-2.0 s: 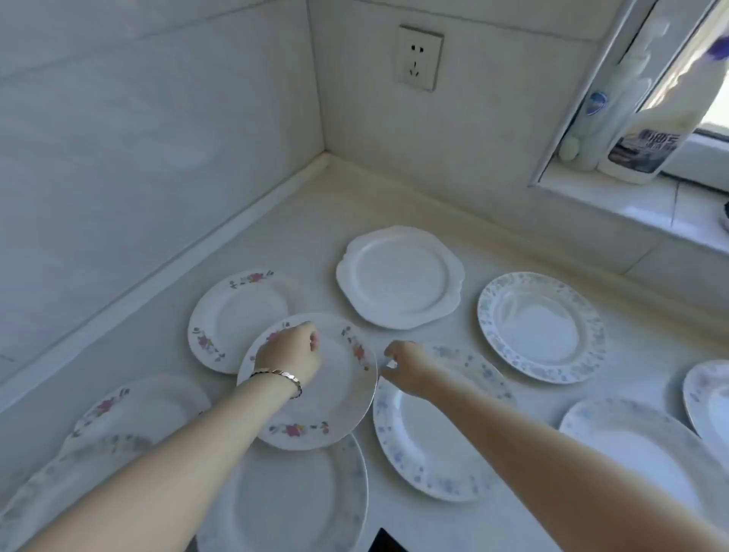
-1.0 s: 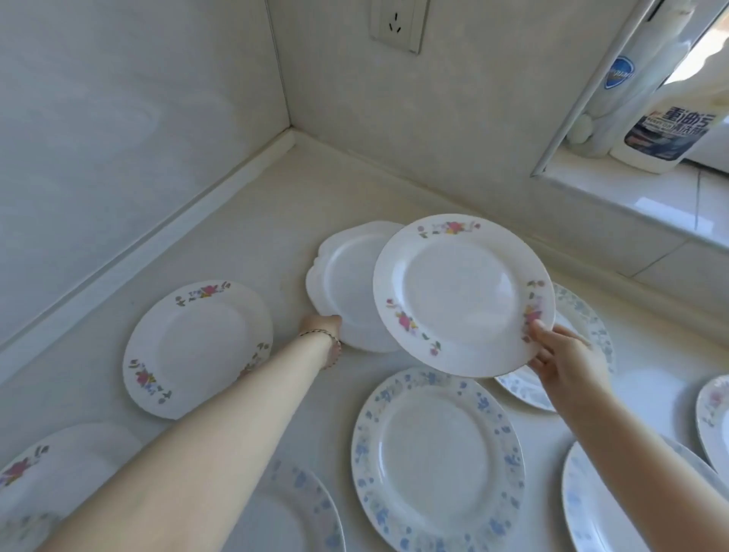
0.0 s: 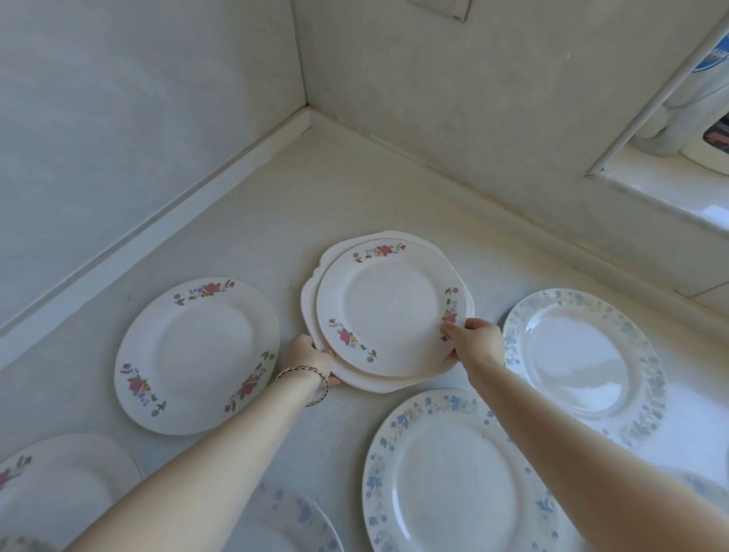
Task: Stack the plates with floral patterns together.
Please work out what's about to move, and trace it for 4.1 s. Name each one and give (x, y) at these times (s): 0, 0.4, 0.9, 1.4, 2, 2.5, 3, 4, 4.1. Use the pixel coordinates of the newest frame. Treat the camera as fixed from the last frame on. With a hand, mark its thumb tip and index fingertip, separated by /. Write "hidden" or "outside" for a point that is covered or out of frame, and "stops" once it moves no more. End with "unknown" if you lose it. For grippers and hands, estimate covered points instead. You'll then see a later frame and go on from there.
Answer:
white scalloped plate: (385, 312) (386, 312) (386, 312) (388, 314) (385, 370) (401, 445) (404, 444) stops
pink floral plate: (392, 307) (383, 303) (383, 305) (383, 305) (384, 359) (400, 432) hidden hidden hidden
blue patterned plate: (459, 484) (459, 484) (459, 484) (452, 502) (599, 424) (566, 445) (415, 448) (421, 441) (422, 440)
left hand: (327, 351)/(329, 351) (327, 357)/(330, 351) (328, 362)/(334, 350) (349, 380)/(340, 358) (316, 428)/(325, 403) (312, 473)/(323, 456) (331, 405)/(317, 433) (346, 430)/(328, 411) (346, 432)/(330, 413)
right hand: (447, 324)/(445, 333) (431, 312)/(453, 322) (458, 346)/(479, 375) (496, 451)/(516, 441) (707, 450)/(722, 457) (675, 508)/(646, 478) (486, 444)/(504, 448) (490, 437)/(500, 422) (490, 437)/(498, 421)

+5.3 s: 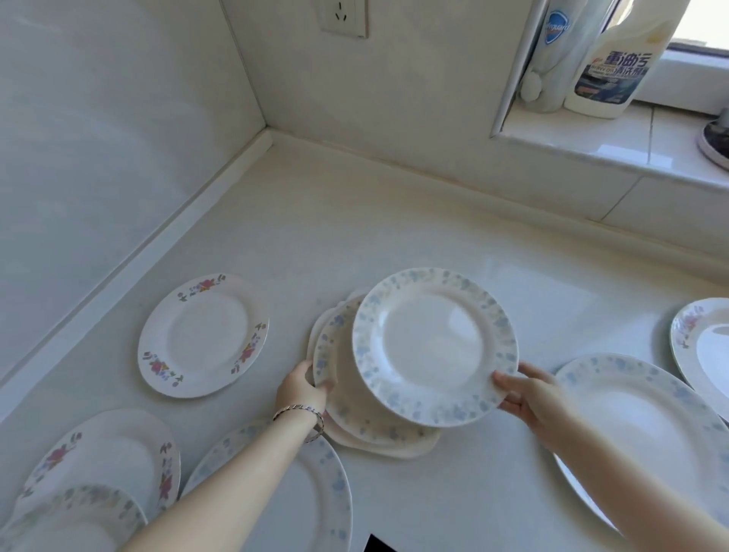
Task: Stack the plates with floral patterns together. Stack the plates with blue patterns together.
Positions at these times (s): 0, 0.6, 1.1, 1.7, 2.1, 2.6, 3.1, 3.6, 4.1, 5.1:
blue-green patterned plate: (435, 347) (391, 370) (385, 372) (381, 376) (381, 376) hidden hidden hidden hidden hidden
blue patterned plate: (268, 504) (268, 504) (268, 504) (265, 520) (314, 422) (405, 362) (394, 366) (392, 364) stops
blue-green patterned plate: (68, 535) (68, 535) (68, 535) (68, 535) (68, 535) (68, 535) (68, 535) (68, 535) (68, 535) outside
left hand: (333, 383)/(321, 365) (325, 373)/(326, 370) (292, 381)/(276, 371) (250, 420)/(213, 442) (222, 348)/(198, 396) (343, 335)/(321, 333) (350, 328)/(317, 335) (322, 337)/(312, 335) (321, 365)/(291, 358) outside
right hand: (491, 378)/(487, 364) (455, 385)/(458, 381) (450, 387)/(455, 363) (448, 384)/(461, 362) (381, 393)/(383, 386) (449, 343)/(465, 332) (443, 342)/(462, 344) (445, 351)/(464, 329) (458, 360)/(464, 332) outside

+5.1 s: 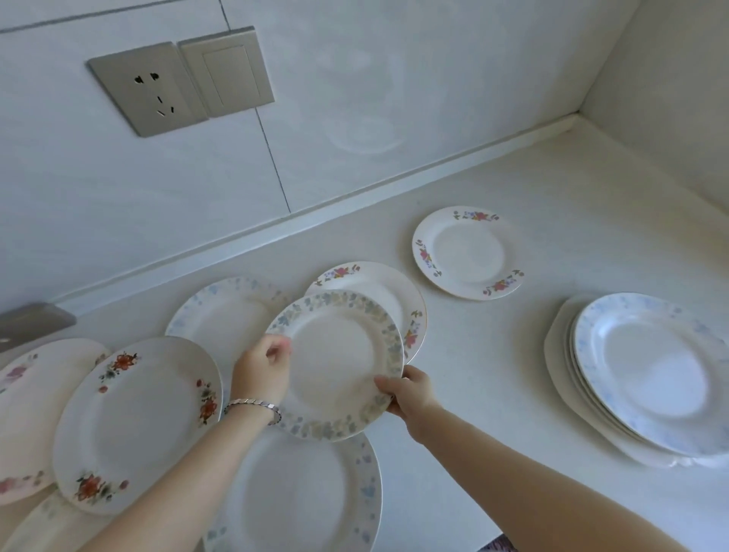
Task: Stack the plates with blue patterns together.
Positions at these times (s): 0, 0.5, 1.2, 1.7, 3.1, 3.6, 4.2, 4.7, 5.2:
blue-green patterned plate: (330, 364) (482, 328) (669, 383) (699, 391) (669, 373) hidden hidden hidden hidden
pink floral plate: (367, 313) (355, 320) (432, 298) (538, 301) (638, 327) (705, 374) (689, 371) stops
left hand: (280, 349)/(296, 350) (341, 353)/(342, 346) (396, 337)/(401, 331) (489, 329)/(498, 325) (560, 340)/(571, 330) (625, 363)/(612, 366) (603, 342)/(574, 338) (590, 314)/(588, 318) (476, 292)/(484, 284)
right hand: (376, 384)/(377, 379) (532, 366)/(533, 350) (726, 440)/outside outside outside outside outside outside/(723, 346) outside/(718, 346)

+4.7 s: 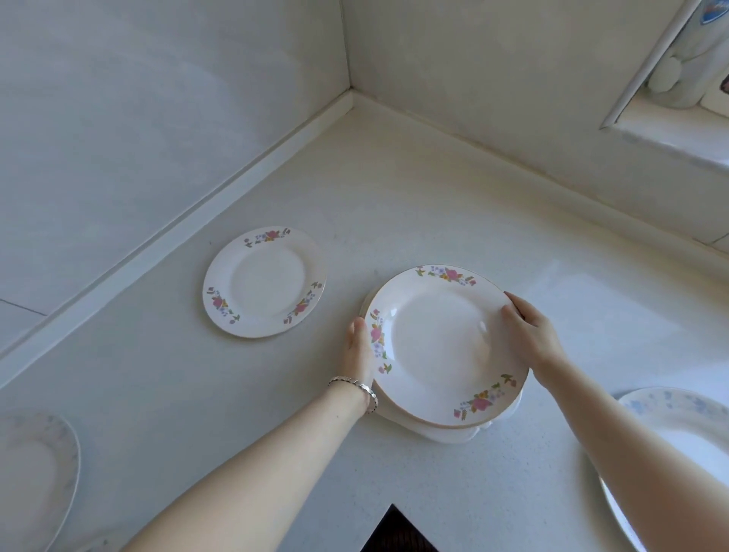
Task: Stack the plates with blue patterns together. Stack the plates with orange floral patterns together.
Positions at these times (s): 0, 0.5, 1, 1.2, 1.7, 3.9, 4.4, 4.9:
pink floral plate: (264, 281) (261, 279) (406, 285) (464, 333) (450, 361) hidden (266, 475) hidden
blue patterned plate: hidden hidden hidden hidden hidden outside outside (385, 385)
orange floral plate: hidden hidden hidden hidden hidden hidden outside (97, 466)
left hand: (361, 317)/(372, 315) (272, 326)/(279, 314) (351, 338)/(355, 324) (399, 364)/(401, 351) (389, 387)/(379, 395) unknown
right hand: (505, 308)/(493, 293) (498, 310)/(493, 292) (522, 273)/(500, 277) (525, 325)/(531, 313) (504, 356)/(522, 338) outside (151, 491)/(164, 493) (453, 356)/(477, 373)

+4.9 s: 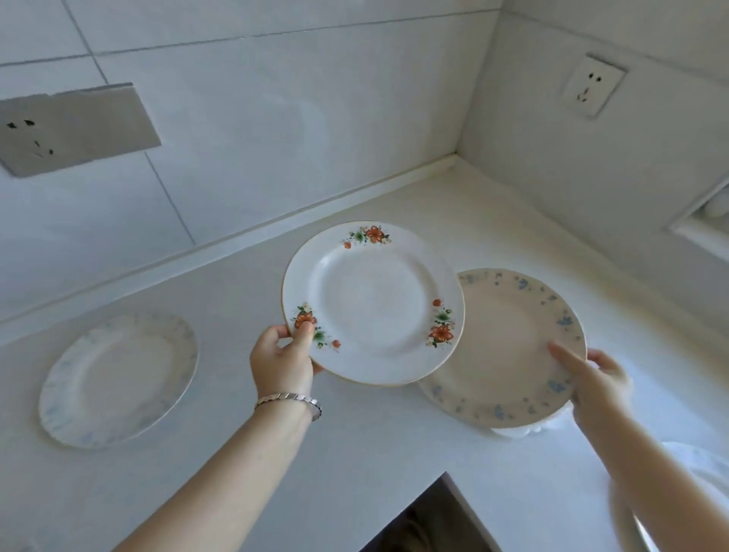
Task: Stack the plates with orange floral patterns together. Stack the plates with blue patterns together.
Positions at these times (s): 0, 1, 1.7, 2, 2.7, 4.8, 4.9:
blue patterned plate: (499, 347) (522, 356) (524, 347) (525, 343) hidden hidden hidden
orange floral plate: (374, 303) (509, 293) (537, 350) (533, 362) (521, 346) hidden hidden
blue patterned plate: hidden hidden hidden hidden hidden outside (15, 456)
left hand: (308, 321)/(304, 335) (450, 292)/(454, 298) (477, 322)/(468, 331) (476, 337)/(459, 343) (472, 309)/(452, 300) unknown
right hand: (550, 343)/(572, 356) (576, 364)/(585, 381) (589, 351)/(600, 353) (587, 361)/(600, 364) (572, 348)/(593, 344) (143, 384)/(140, 389) (155, 387)/(152, 393)

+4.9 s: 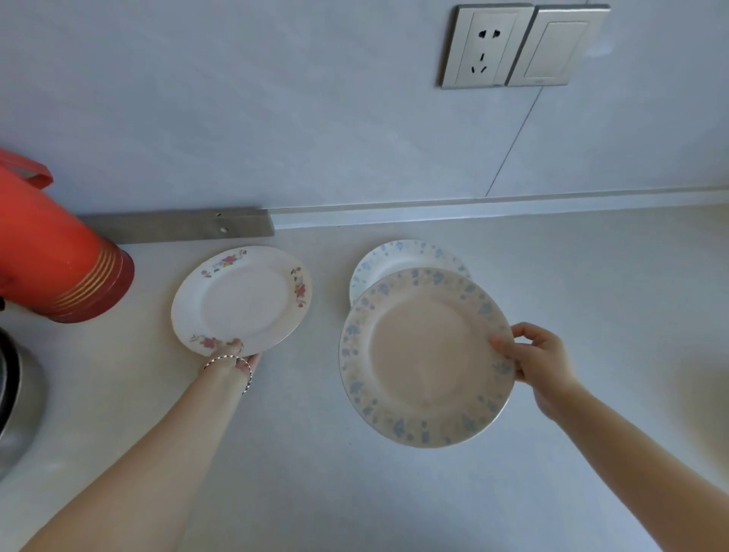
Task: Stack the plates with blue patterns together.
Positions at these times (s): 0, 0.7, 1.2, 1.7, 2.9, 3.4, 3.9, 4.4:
blue patterned plate: (427, 357) (640, 375) outside outside hidden hidden hidden hidden
pink floral plate: (241, 302) (459, 261) outside outside outside outside outside outside
blue patterned plate: (409, 287) (409, 287) (409, 287) (409, 287) (409, 287) (409, 287) (409, 287) (398, 297)
left hand: (247, 343)/(243, 337) (438, 331)/(441, 305) outside outside outside outside (712, 390)/(723, 408) (447, 336)/(446, 337)
right hand: (489, 338)/(498, 345) outside outside outside outside outside outside (613, 363)/(591, 363)

